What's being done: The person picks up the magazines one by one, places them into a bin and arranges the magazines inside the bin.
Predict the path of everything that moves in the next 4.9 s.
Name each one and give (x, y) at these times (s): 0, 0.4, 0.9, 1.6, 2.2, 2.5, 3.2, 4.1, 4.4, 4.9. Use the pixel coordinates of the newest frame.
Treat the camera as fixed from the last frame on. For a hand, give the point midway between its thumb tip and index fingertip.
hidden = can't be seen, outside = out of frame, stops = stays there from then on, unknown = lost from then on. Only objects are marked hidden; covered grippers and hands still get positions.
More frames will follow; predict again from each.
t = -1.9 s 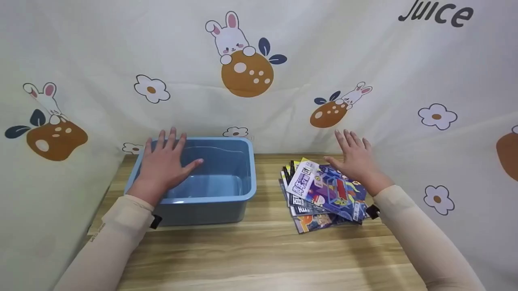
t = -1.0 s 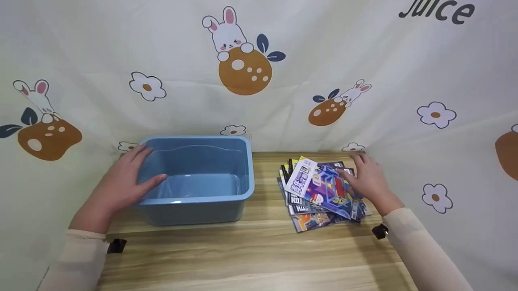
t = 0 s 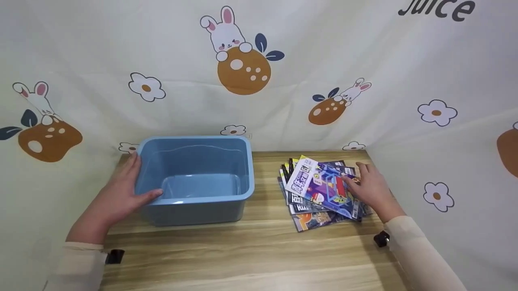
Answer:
colorful purple magazine: (326, 188) (326, 188) (326, 188) (326, 187) (326, 186) (326, 187) (328, 184) (325, 171) (323, 167) (312, 158)
right hand: (347, 172) (348, 177) (347, 185) (351, 192) (348, 189) (347, 188) (349, 181) (348, 172) (347, 167) (337, 157)

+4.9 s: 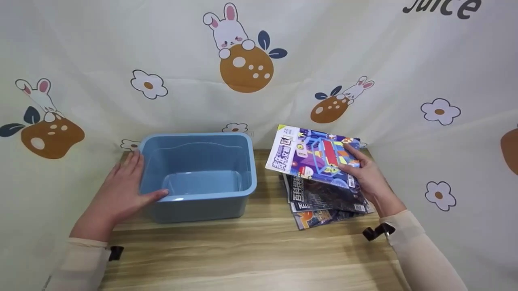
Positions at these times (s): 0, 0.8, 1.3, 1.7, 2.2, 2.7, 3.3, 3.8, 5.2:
colorful purple magazine: (314, 156) (290, 151) (271, 151) (255, 151) (237, 153) (223, 154) (209, 157) (200, 162) (197, 171)
right hand: (339, 155) (317, 149) (299, 146) (282, 146) (262, 144) (247, 144) (230, 145) (218, 149) (207, 162)

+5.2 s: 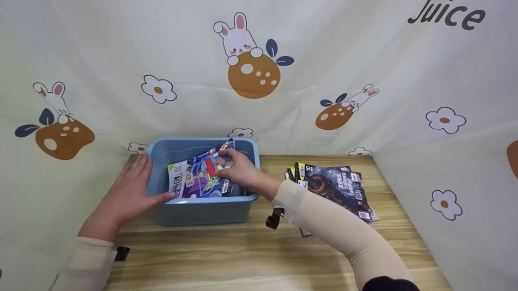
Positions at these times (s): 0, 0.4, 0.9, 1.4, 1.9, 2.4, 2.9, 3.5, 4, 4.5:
colorful purple magazine: (202, 175) (204, 178) (210, 185) stops
dark magazine with orange swirl: (333, 188) (333, 188) (333, 188) (333, 188) (333, 188) (333, 188) (333, 182) (334, 183) (337, 183) (340, 179)
right hand: (213, 165) (211, 163) (228, 155) (278, 163) (318, 180) (346, 186) (352, 189) (346, 191) (347, 187) (349, 184)

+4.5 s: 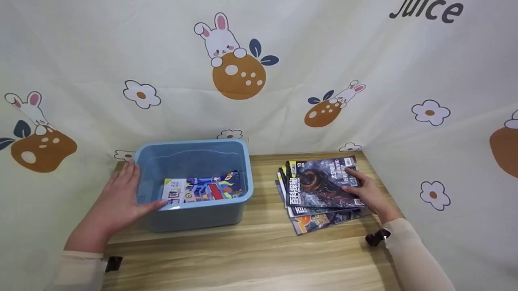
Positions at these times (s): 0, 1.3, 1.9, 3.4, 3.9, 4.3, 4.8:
dark magazine with orange swirl: (325, 183) (311, 165) (299, 159) (257, 156) (242, 156) (227, 159) (213, 163)
right hand: (340, 180) (333, 163) (326, 158) (286, 152) (271, 151) (255, 151) (242, 153)

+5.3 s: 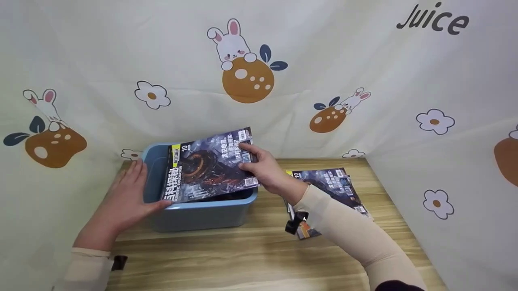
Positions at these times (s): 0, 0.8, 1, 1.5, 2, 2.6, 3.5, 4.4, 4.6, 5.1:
dark magazine with orange swirl: (208, 167) (202, 170) (200, 172) (198, 172) (199, 172) (203, 178) stops
right hand: (235, 158) (228, 163) (224, 163) (222, 164) (219, 160) (243, 159) (312, 185) (336, 187) stops

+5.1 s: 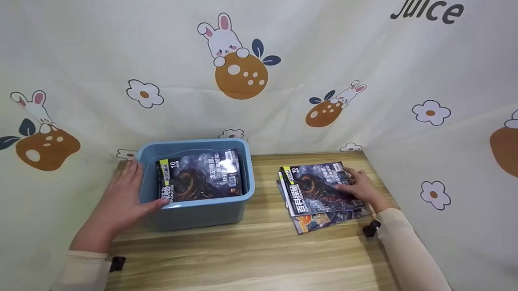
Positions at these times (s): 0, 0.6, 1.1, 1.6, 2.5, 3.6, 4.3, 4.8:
dark magazine with orange swirl: (321, 189) (321, 188) (322, 189) (325, 188) (318, 175) (308, 163) (300, 157) (283, 157)
right hand: (336, 180) (334, 182) (333, 181) (337, 181) (334, 173) (329, 160) (323, 153) (308, 151)

